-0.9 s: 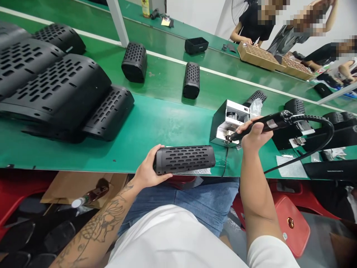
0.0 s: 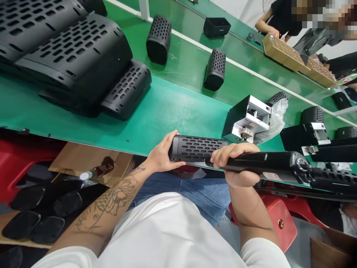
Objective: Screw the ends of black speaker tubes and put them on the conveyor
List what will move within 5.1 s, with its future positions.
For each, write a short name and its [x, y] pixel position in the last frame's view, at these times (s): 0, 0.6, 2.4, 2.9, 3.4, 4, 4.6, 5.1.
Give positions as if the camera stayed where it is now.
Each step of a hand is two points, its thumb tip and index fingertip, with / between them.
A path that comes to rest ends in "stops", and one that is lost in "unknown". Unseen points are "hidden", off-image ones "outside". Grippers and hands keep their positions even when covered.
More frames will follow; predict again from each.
black electric screwdriver: [262, 165] [257, 161] hidden [292, 169] [289, 126] [301, 164] [289, 166] [316, 136]
black perforated speaker tube: [200, 150] [198, 150] [196, 149] [193, 154] [205, 162] [203, 148] stops
left hand: [184, 163]/[177, 130] [183, 162]/[177, 130] [184, 162]/[177, 129] [187, 173]/[168, 151] [195, 169]/[220, 161] [199, 161]/[206, 136] stops
right hand: [256, 185]/[231, 159] [252, 192]/[228, 159] unknown

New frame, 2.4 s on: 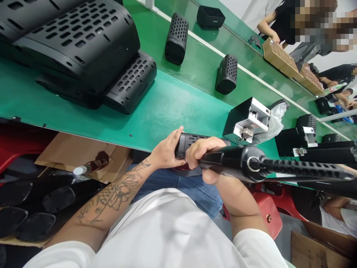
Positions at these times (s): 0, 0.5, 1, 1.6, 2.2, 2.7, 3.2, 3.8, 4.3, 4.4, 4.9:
black electric screwdriver: hidden [304, 167] [290, 129] [304, 163] [292, 165] [316, 139] [307, 142] [278, 161] [264, 164] [263, 164] [289, 129]
black perforated speaker tube: [200, 147] [201, 152] [212, 160] [213, 147] [212, 147] stops
left hand: [187, 159]/[182, 126] [190, 170]/[173, 147] [198, 166]/[222, 159] [202, 158]/[210, 134] [203, 158]/[210, 135] [203, 158]/[211, 136] [187, 156]/[189, 131] stops

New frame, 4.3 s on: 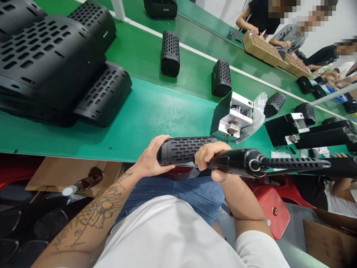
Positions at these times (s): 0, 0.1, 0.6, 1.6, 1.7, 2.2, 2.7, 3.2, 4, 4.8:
black electric screwdriver: [234, 162] [234, 161] [267, 119] [206, 161] [205, 160] [192, 170] [269, 160] [238, 165] [291, 155] [294, 143]
black perforated speaker tube: [187, 151] [188, 150] [189, 150] [179, 152] [179, 152] [186, 149] [203, 71] [223, 58] [221, 77] [221, 77]
black perforated speaker tube: [170, 53] [170, 53] [170, 53] [170, 53] [170, 53] [170, 53] [170, 53] [170, 53] [180, 55] [194, 153]
left hand: [173, 163]/[169, 136] [173, 163]/[169, 136] [173, 162]/[170, 137] [176, 165]/[172, 135] [176, 165]/[171, 135] [173, 164]/[170, 138] [187, 100]/[171, 86] [207, 80]/[194, 69] [170, 81]/[151, 67] [171, 162]/[168, 133]
right hand: [212, 193]/[204, 162] [214, 187]/[205, 160] [269, 108]/[260, 114] [179, 180]/[176, 160] [174, 181]/[174, 160] [161, 201]/[167, 173] [286, 176]/[248, 157] [246, 169]/[230, 163] [294, 152]/[276, 144] [302, 140]/[277, 133]

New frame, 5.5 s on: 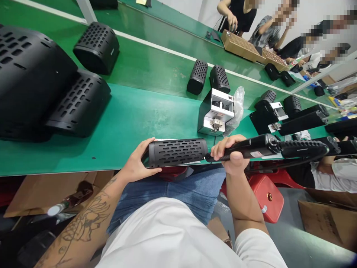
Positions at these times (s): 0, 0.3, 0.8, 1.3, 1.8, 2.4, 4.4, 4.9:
black electric screwdriver: [245, 149] [244, 157] [244, 150] [244, 111] [237, 158] [208, 158] hidden [171, 167]
right hand: [232, 153]/[227, 148] [230, 165]/[226, 158] [240, 152]/[229, 147] [236, 101]/[233, 110] [237, 169]/[218, 154] [186, 174]/[188, 161] unknown

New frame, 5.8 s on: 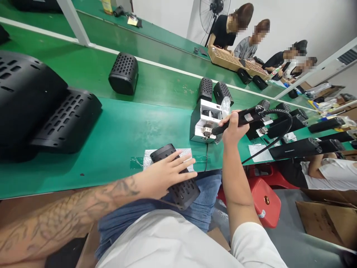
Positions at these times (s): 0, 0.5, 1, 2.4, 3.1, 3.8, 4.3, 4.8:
black electric screwdriver: [237, 120] [233, 122] [240, 160] [234, 148] [241, 135] [195, 157] [200, 157] [232, 121]
black perforated speaker tube: [175, 176] [174, 159] [170, 161] [169, 162] [167, 158] stops
left hand: [168, 187]/[195, 177] [175, 173]/[175, 148] [154, 177]/[148, 149] [154, 177]/[147, 151] [154, 174]/[146, 149] stops
right hand: [236, 110]/[232, 115] [228, 113]/[225, 118] [234, 162]/[226, 156] [223, 147]/[220, 145] [233, 128]/[230, 130] [171, 166]/[183, 162] [186, 161]/[189, 156] [224, 112]/[223, 120]

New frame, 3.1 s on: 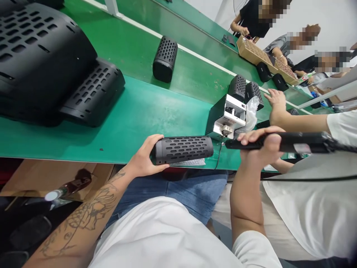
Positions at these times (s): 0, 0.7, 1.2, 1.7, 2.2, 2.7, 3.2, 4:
black electric screwdriver: [279, 142] [231, 158] [235, 158] [261, 124] [235, 174] [200, 160] [196, 167] [262, 123]
black perforated speaker tube: [184, 150] [183, 151] [182, 151] [184, 150] [183, 150] [179, 150] [182, 149] [164, 113]
left hand: [167, 163]/[164, 136] [168, 164]/[165, 135] [168, 164]/[164, 135] [167, 162]/[164, 135] [169, 164]/[165, 136] [170, 166]/[165, 134] [168, 164]/[164, 136] [154, 132]/[133, 112]
right hand: [272, 133]/[263, 134] [205, 162]/[210, 159] [219, 159]/[217, 154] [256, 112]/[251, 121] [216, 183]/[210, 166] [160, 175]/[170, 164] [150, 195]/[166, 169] [258, 111]/[254, 118]

